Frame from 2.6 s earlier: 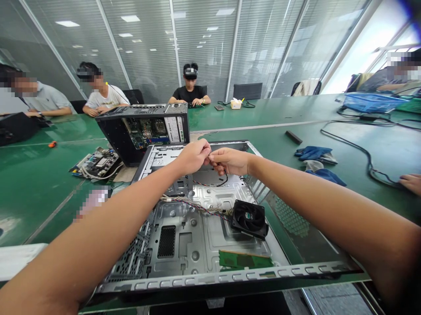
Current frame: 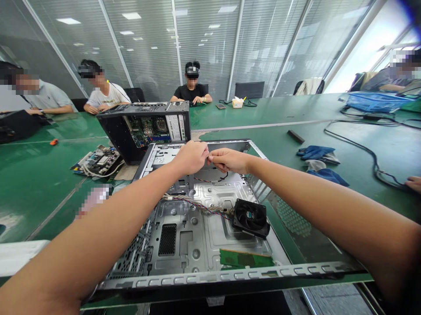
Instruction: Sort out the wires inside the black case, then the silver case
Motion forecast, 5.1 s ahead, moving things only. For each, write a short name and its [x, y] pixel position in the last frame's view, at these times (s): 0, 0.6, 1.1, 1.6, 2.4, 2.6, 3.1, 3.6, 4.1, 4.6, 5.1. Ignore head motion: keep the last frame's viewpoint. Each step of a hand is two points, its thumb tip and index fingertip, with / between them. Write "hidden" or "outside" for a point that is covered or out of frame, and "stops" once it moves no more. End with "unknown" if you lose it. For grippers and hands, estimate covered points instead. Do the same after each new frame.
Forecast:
left hand: [207, 151]/[206, 156] [208, 153]/[209, 157] [204, 160]/[210, 157] [204, 159]/[206, 158] [204, 164]/[206, 162] stops
right hand: [207, 159]/[209, 164] [208, 161]/[211, 166] [208, 162]/[212, 167] [207, 163]/[213, 168] stops

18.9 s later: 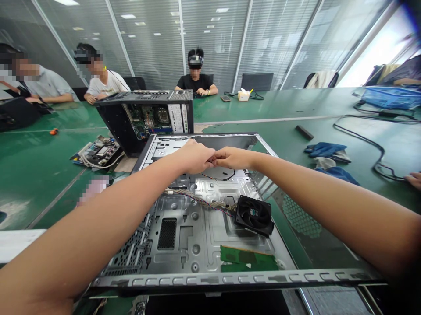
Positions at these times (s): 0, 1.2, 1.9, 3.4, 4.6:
thin twisted red and black wire: [230, 177] [231, 177] [230, 177] [231, 177] [221, 167]
left hand: [212, 164]/[207, 163] [211, 158]/[205, 161] [215, 156]/[208, 154] [210, 153]/[210, 150] [212, 157]/[209, 154]
right hand: [214, 164]/[213, 168] [209, 159]/[213, 162] [213, 159]/[212, 160] [213, 154]/[216, 156] [213, 158]/[209, 160]

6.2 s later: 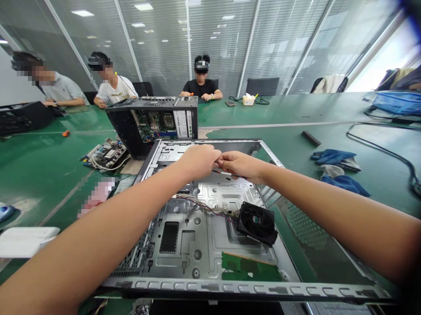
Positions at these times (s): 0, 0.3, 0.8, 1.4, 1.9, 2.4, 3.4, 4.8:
thin twisted red and black wire: [224, 172] [227, 175] [227, 178] [230, 181] [229, 180] [226, 178] [227, 174] [225, 175]
left hand: [216, 163]/[214, 164] [215, 163]/[214, 161] [213, 167]/[214, 165] [215, 171]/[216, 168] [216, 169]/[215, 167] [216, 164]/[212, 166] [217, 154]/[217, 155] [216, 160]/[211, 163]
right hand: [217, 165]/[219, 168] [217, 164]/[221, 163] [216, 170]/[220, 168] [216, 175]/[219, 172] [220, 172]/[219, 171] [221, 165]/[219, 170] [221, 159]/[223, 164] [225, 165]/[220, 167]

